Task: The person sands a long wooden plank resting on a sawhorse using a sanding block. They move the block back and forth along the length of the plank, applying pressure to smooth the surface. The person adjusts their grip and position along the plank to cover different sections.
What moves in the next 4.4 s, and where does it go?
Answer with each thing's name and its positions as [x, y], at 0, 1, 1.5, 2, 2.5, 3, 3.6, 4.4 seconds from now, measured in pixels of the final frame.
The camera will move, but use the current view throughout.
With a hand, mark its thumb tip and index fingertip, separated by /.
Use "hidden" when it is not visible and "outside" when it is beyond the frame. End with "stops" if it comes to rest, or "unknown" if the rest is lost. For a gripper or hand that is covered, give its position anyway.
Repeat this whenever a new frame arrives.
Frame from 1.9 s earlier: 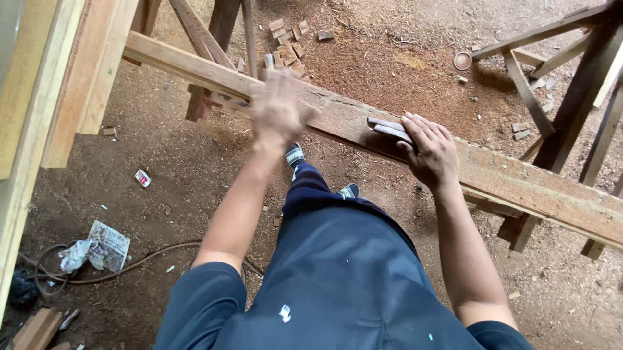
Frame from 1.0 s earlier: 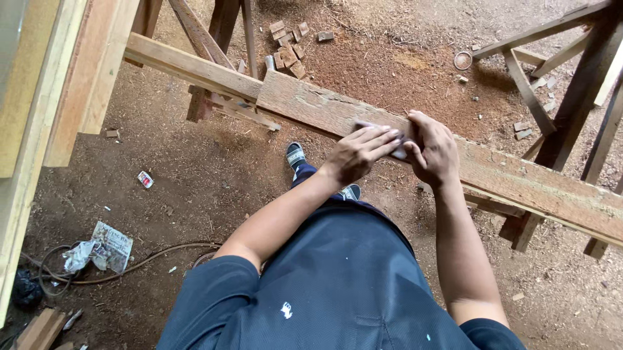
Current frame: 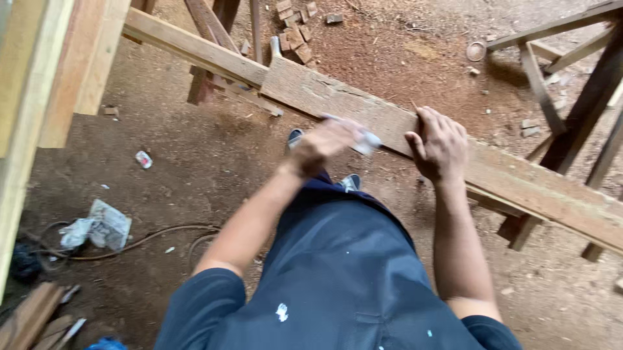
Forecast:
grey sandpaper sanding block: [352, 132] [312, 77] [321, 83] [334, 88] [313, 65] [300, 84] [367, 124] [287, 64]
left hand: [340, 128]/[351, 128] [327, 84]/[334, 79] [318, 81]/[327, 82] [326, 91]/[337, 88] [327, 81]/[338, 75] [308, 90]/[319, 85] [361, 122]/[372, 126] [292, 65]/[307, 62]
right hand: [405, 128]/[420, 108] [410, 124]/[422, 109] [408, 126]/[421, 110] [407, 128]/[422, 112] [408, 130]/[424, 113] [410, 126]/[425, 110] [418, 123]/[425, 110] [418, 125]/[423, 124]

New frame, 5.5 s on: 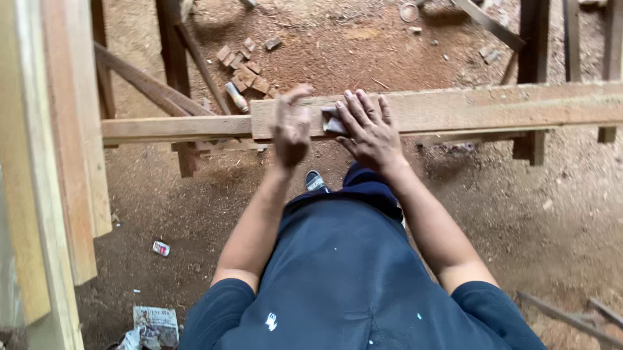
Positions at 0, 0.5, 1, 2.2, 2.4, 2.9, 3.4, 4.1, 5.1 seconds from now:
grey sandpaper sanding block: [342, 118] [365, 114] [350, 111] [326, 120] [321, 122] [332, 117] [328, 123] [411, 96] [411, 106]
left hand: [314, 113]/[309, 88] [301, 96]/[284, 80] [287, 93]/[282, 87] [300, 112]/[281, 92] [297, 103]/[282, 86] [292, 101]/[281, 89] [296, 107]/[282, 87] [315, 148]/[312, 85] [315, 147]/[312, 86]
right hand: [335, 138]/[346, 97] [344, 139]/[368, 96] [330, 136]/[353, 98] [358, 126]/[394, 101] [302, 150]/[324, 104] [312, 146]/[340, 104] [305, 154]/[325, 107] [372, 104]/[390, 102] [378, 102]/[405, 84]

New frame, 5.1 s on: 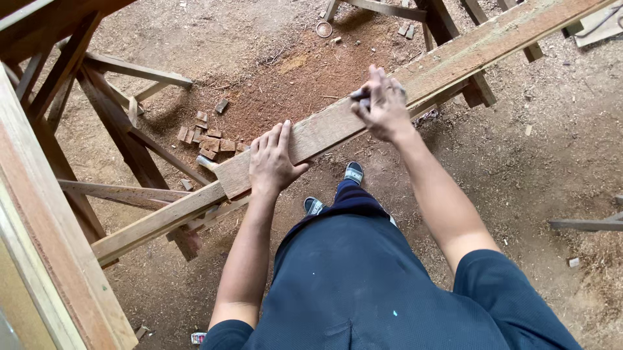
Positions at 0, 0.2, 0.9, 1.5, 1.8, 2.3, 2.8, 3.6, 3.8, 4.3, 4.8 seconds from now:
grey sandpaper sanding block: [375, 96] [318, 136] [334, 122] [383, 89] [328, 129] [337, 131] [344, 121] [418, 80] [342, 117] [350, 110] [356, 120]
right hand: [345, 106]/[361, 81] [301, 163]/[304, 119] [320, 140]/[323, 104] [352, 99]/[356, 100] [310, 158]/[317, 110] [323, 155]/[331, 118] [326, 138]/[342, 123] [385, 73]/[406, 63] [319, 139]/[332, 112] [329, 135]/[345, 99] [331, 146]/[344, 110]

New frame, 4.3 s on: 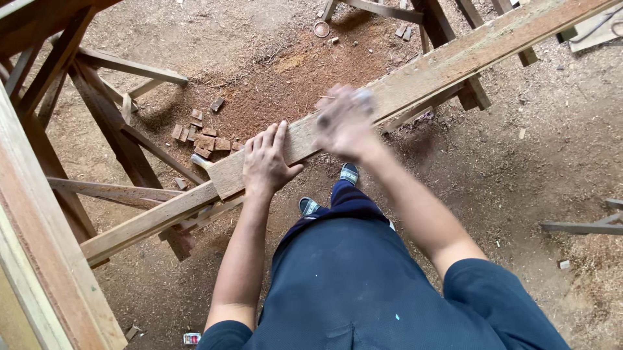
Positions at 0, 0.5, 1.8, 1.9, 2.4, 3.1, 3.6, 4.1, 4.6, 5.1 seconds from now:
grey sandpaper sanding block: [345, 109] [350, 119] [411, 99] [435, 77] [419, 100] [447, 77] [429, 79] [422, 85] [424, 78] [433, 75]
left hand: [306, 168]/[280, 120] [307, 169]/[283, 119] [379, 123]/[353, 97] [382, 126]/[352, 101] [399, 109]/[368, 100] [386, 116]/[367, 105] [365, 104]/[352, 99] [363, 102]/[345, 96] [367, 101]/[349, 94] [370, 104]/[351, 97]
right hand: [323, 134]/[340, 98] [325, 145]/[339, 109] [397, 122]/[401, 81] [410, 106]/[420, 65] [409, 137]/[406, 95] [424, 83]/[430, 54] [403, 94]/[411, 56] [403, 102]/[401, 65] [405, 94]/[407, 61] [412, 89]/[422, 47]

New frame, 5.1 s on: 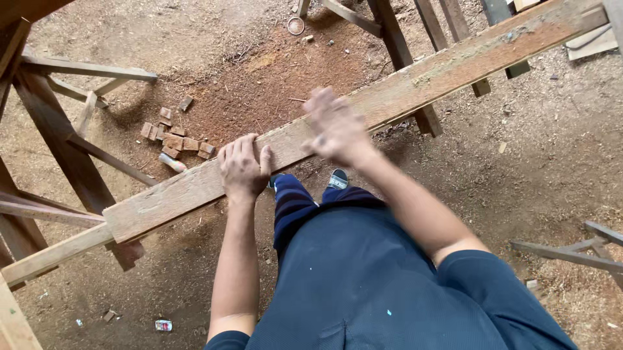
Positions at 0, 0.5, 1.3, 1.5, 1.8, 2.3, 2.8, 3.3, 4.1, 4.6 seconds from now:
grey sandpaper sanding block: [331, 119] [324, 119] [341, 107] [304, 128] [361, 105] [357, 114] [371, 110] [362, 120] [396, 85] [376, 90]
left hand: [267, 146]/[251, 134] [262, 144]/[250, 134] [263, 146]/[261, 134] [263, 145]/[259, 132] [260, 152]/[267, 132] [262, 152]/[258, 133] [268, 150]/[262, 128] [273, 147]/[261, 129] [275, 148]/[259, 127] [251, 150]/[246, 131]
right hand: [308, 134]/[319, 88] [304, 136]/[305, 100] [307, 107]/[317, 77] [279, 137]/[278, 106] [323, 99]/[336, 72] [329, 115]/[336, 89] [337, 117]/[348, 87] [327, 124]/[339, 97] [361, 80]/[380, 49] [345, 92]/[362, 62]

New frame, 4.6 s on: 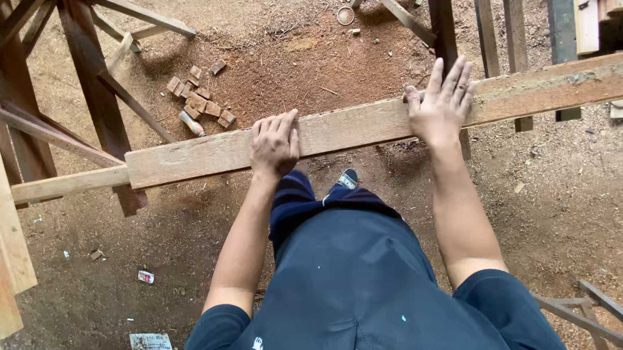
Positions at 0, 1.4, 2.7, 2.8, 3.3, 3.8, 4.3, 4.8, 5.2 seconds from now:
grey sandpaper sanding block: [433, 97] [323, 136] [326, 129] [271, 144] [313, 118] [340, 124] [374, 120] [404, 111] [430, 99]
left hand: [294, 130]/[293, 110] [234, 140]/[223, 121] [194, 131]/[194, 129] [195, 131]/[191, 126] [202, 143]/[190, 127] [199, 138]/[190, 127] [202, 142]/[186, 119] [261, 163]/[228, 111] [292, 152]/[283, 118]
right hand: [402, 93]/[425, 66] [303, 133]/[320, 104] [298, 129]/[319, 104] [250, 145]/[259, 116] [293, 116]/[313, 91] [323, 108]/[340, 102] [337, 105]/[364, 79] [372, 104]/[398, 70] [396, 92]/[426, 57]

